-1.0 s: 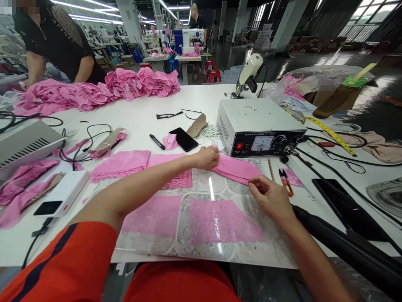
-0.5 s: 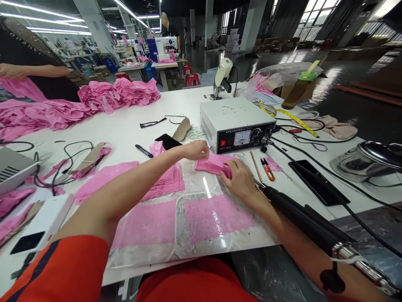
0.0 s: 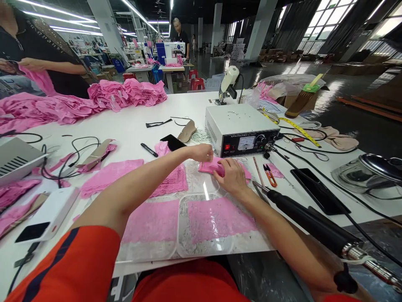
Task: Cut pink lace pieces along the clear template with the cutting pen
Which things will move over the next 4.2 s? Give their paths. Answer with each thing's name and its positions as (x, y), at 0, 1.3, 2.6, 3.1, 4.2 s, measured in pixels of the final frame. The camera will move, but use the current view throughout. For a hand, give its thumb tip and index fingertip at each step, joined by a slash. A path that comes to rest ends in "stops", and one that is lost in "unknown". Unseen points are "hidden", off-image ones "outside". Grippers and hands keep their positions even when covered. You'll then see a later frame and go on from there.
pink lace piece: (212, 168) (214, 221) (220, 217) (217, 215) (138, 229)
pink lace piece: hidden hidden (225, 229) (216, 224) (216, 224)
left hand: (216, 160)/(214, 157) (198, 228)/(195, 236) (215, 229)/(215, 236) (216, 227)/(215, 234) (136, 224)/(143, 219)
right hand: (215, 170)/(218, 165) (247, 228)/(237, 224) (242, 232)/(235, 219) (246, 210)/(236, 206) (187, 207)/(188, 211)

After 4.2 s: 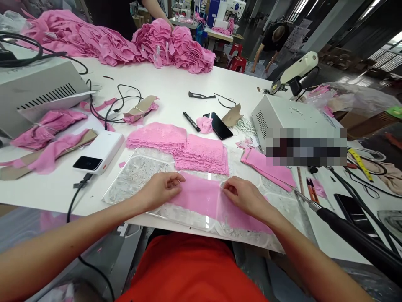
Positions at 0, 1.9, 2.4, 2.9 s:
stainless steel mug: (393, 226) outside (397, 274) outside
pink lace piece: (193, 194) (227, 199) stops
right hand: (227, 189)/(226, 193) outside unknown

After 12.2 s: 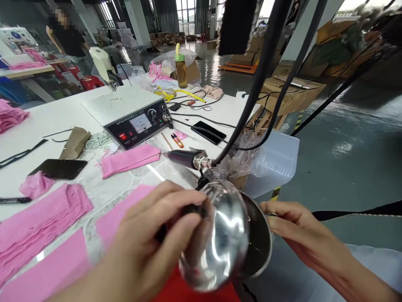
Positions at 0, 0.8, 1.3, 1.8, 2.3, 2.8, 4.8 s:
stainless steel mug: (250, 239) (253, 194) (228, 156) (201, 116) stops
round steel mug lid: (212, 235) (259, 183) (242, 155) (225, 128) (210, 104) stops
left hand: (194, 219)/(204, 202) (177, 250)/(188, 225) unknown
right hand: (262, 216)/(271, 236) (280, 191)/(292, 206) unknown

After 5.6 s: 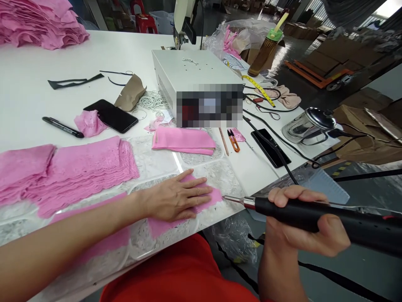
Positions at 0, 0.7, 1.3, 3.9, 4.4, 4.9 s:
black cutting pen: (317, 218) (315, 214) (318, 217) (251, 245) (251, 245) (242, 248)
left hand: (197, 216)/(212, 200) (196, 215)/(212, 202) (197, 215)/(212, 202) (142, 249)/(163, 230) (146, 258)/(164, 224) (149, 257)/(165, 221)
right hand: (325, 218)/(302, 200) (311, 213)/(295, 198) (322, 216)/(303, 199) (263, 252)/(252, 232) (257, 255)/(241, 230) (249, 253)/(231, 230)

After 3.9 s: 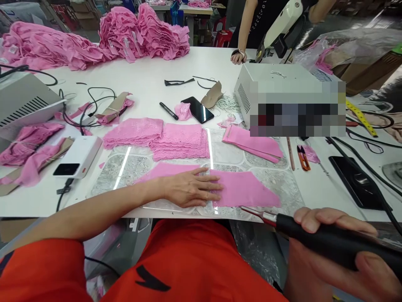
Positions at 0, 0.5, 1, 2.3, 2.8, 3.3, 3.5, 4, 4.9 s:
black cutting pen: (330, 241) (334, 237) (323, 233) hidden hidden hidden (299, 231) (294, 229) (283, 226)
left hand: (205, 205)/(219, 201) (208, 212)/(222, 197) (209, 213)/(223, 195) (224, 220)/(241, 195) (206, 220)/(220, 195) (205, 223)/(221, 199) (205, 225)/(221, 199) (207, 227)/(224, 201) (200, 213)/(216, 190)
right hand: (351, 248)/(338, 228) (345, 244)/(330, 218) (336, 237)/(319, 212) unknown

